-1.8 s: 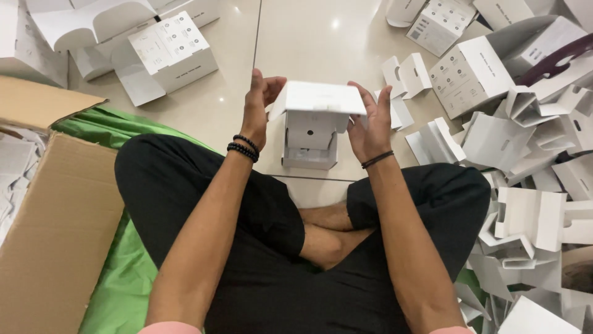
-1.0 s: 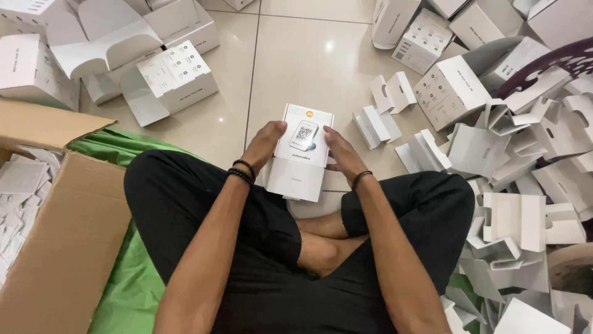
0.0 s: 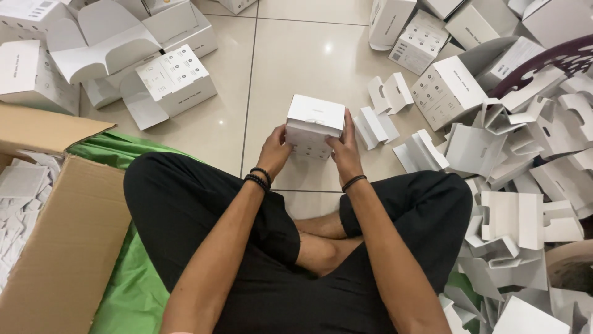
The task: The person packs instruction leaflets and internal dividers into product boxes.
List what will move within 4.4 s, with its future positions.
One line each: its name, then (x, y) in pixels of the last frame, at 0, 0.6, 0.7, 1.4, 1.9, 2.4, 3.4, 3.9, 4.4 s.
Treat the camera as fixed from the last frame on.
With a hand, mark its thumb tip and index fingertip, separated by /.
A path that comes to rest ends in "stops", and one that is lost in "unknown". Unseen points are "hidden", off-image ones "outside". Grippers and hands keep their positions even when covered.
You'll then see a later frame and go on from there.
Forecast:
white product box with QR picture: (314, 127) (312, 121) (312, 109) outside stops
white product box with QR picture: (390, 24) (390, 24) (390, 24) (390, 24) (390, 24) (390, 24) (387, 20) (373, 28) (376, 30)
left hand: (291, 142)/(289, 125) (288, 126)/(286, 115) (286, 124)/(284, 108) (270, 138)/(265, 102) (262, 134)/(264, 108) (267, 142)/(266, 107) (307, 145)/(316, 100) (305, 148)/(314, 102) (299, 143)/(313, 101)
right hand: (329, 139)/(347, 110) (327, 138)/(338, 108) (322, 138)/(331, 103) (308, 141)/(288, 135) (299, 76)/(295, 57) (311, 108)/(305, 91) (384, 3)/outside (377, 22)/outside (385, 15)/outside

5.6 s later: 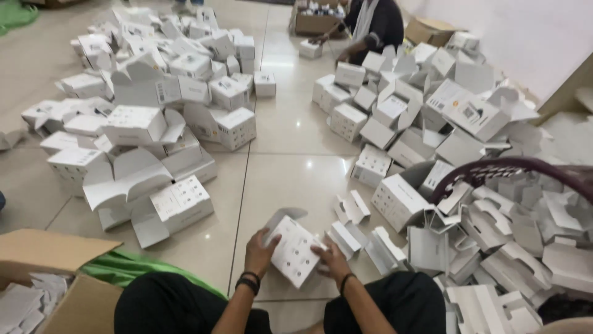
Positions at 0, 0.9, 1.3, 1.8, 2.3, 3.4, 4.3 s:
white product box with QR picture: (294, 249) (304, 248) (304, 254) (305, 244) (301, 250) (300, 248) (292, 257)
left hand: (279, 236)/(266, 229) (301, 261)/(295, 249) (304, 263)/(291, 255) (291, 285)/(290, 282) (299, 288)/(294, 288) (311, 290)/(300, 280) (244, 272)/(236, 256)
right hand: (313, 247)/(323, 243) (307, 257)/(322, 230) (310, 257)/(320, 237) (313, 230)/(312, 209) (308, 254)/(305, 241) (309, 269)/(303, 256) (294, 225)/(290, 219)

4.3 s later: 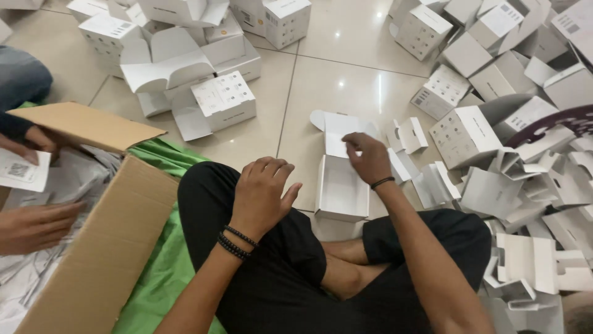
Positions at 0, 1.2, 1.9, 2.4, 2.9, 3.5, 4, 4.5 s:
white cardboard divider with round hole: hidden outside outside outside (440, 151) (413, 165) (413, 159) (413, 159)
left hand: (298, 186)/(291, 168) outside outside (468, 215)/(466, 207) (358, 187)/(350, 180) (361, 194)/(357, 185) (368, 184)/(367, 170) (97, 171)/(81, 153)
right hand: (349, 145)/(345, 138) outside outside outside (427, 171)/(441, 166) (425, 182)/(423, 172) (402, 186)/(403, 172) (190, 174)/(178, 163)

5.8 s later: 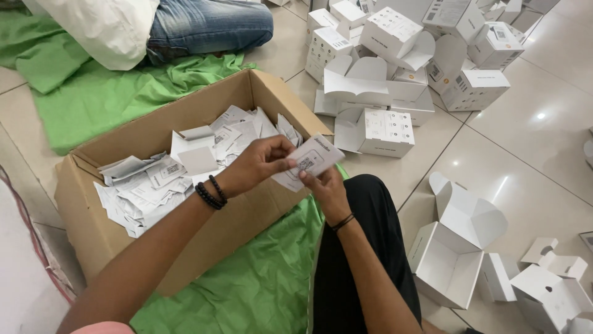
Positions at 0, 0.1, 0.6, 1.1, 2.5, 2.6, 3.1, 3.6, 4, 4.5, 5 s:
white leaflet with QR code: (309, 162) (309, 159) (307, 154) (343, 206) (292, 176) (291, 176) (291, 176) (289, 177) (288, 177) (288, 176) (270, 192)
plain folded white cardboard piece: (195, 151) (195, 151) (196, 134) (331, 128) hidden hidden hidden hidden hidden hidden hidden
folded instruction leaflet with round logo: hidden hidden hidden hidden hidden hidden (219, 150) (226, 146) (219, 151) (191, 154) (258, 166)
left hand: (290, 157)/(290, 154) (288, 153)/(288, 154) (199, 128)/(192, 118) (309, 119)/(313, 100) (223, 188)/(218, 156) (222, 187)/(217, 159) (218, 159)/(222, 155) (222, 141)/(216, 135) (215, 140)/(216, 128) (185, 126)/(196, 135) (245, 129)/(285, 147)
right hand: (303, 174)/(306, 161) (308, 170)/(304, 166) (310, 167)/(304, 164) (344, 211)/(332, 202) (297, 181)/(291, 173) (297, 181)/(291, 174) (297, 181)/(292, 174) (295, 182)/(290, 174) (295, 181)/(289, 173) (294, 181)/(289, 173) (276, 190)/(275, 184)

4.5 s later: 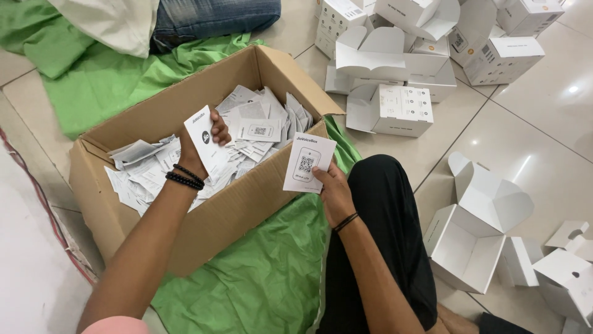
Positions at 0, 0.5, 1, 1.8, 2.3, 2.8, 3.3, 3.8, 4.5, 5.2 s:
small folded white cardboard divider: (520, 262) (520, 262) (520, 262) (520, 262) (520, 262) (520, 262) (520, 262) (513, 264) (541, 271) (507, 279)
white leaflet with QR code: (309, 163) (291, 181) (314, 154) (308, 163) (396, 185) (531, 243) (481, 257) (474, 269) (474, 269) hidden
folded instruction leaflet with round logo: (208, 139) (278, 153) (331, 131) (352, 155) (366, 172) hidden hidden hidden hidden hidden
left hand: (201, 109)/(213, 119) (266, 114)/(309, 134) (209, 100)/(227, 108) (237, 149)/(239, 145) (293, 94)/(297, 90) (501, 231)/(495, 228) (474, 216)/(474, 214) (486, 234)/(486, 229) (502, 248)/(526, 240) (474, 242)/(491, 228)
right hand: (314, 169)/(309, 160) (297, 179)/(295, 172) (320, 162)/(312, 157) (318, 167)/(308, 165) (398, 185)/(385, 175) (518, 244)/(505, 234) (477, 251)/(501, 245) (505, 279)/(504, 270) (572, 278)/(561, 267) (545, 292)/(558, 285)

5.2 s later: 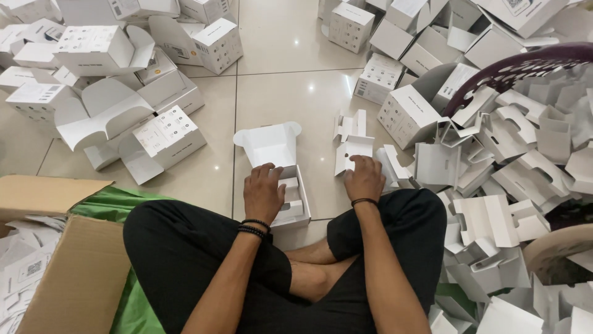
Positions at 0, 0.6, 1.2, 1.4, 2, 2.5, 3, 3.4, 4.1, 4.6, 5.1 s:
white cardboard divider with round hole: (354, 156) (311, 159) (287, 185) (279, 187) (275, 198) (269, 202) (272, 201) (271, 200) (271, 200) (271, 200) hidden
left hand: (282, 187)/(280, 169) (260, 158)/(266, 151) (277, 191)/(264, 162) (274, 194)/(262, 161) (268, 209)/(264, 175) (263, 213)/(260, 178) (270, 211)/(271, 176) (279, 185)/(263, 153) (224, 149)/(250, 148) (233, 157)/(256, 164) (278, 204)/(279, 183)
right hand: (348, 172)/(350, 161) (347, 165)/(342, 161) (316, 163)/(303, 156) (298, 177)/(300, 162) (297, 197)/(297, 171) (301, 204)/(298, 178) (296, 214)/(304, 175) (303, 204)/(317, 176) (340, 145)/(311, 148) (336, 157)/(317, 157) (305, 204)/(302, 183)

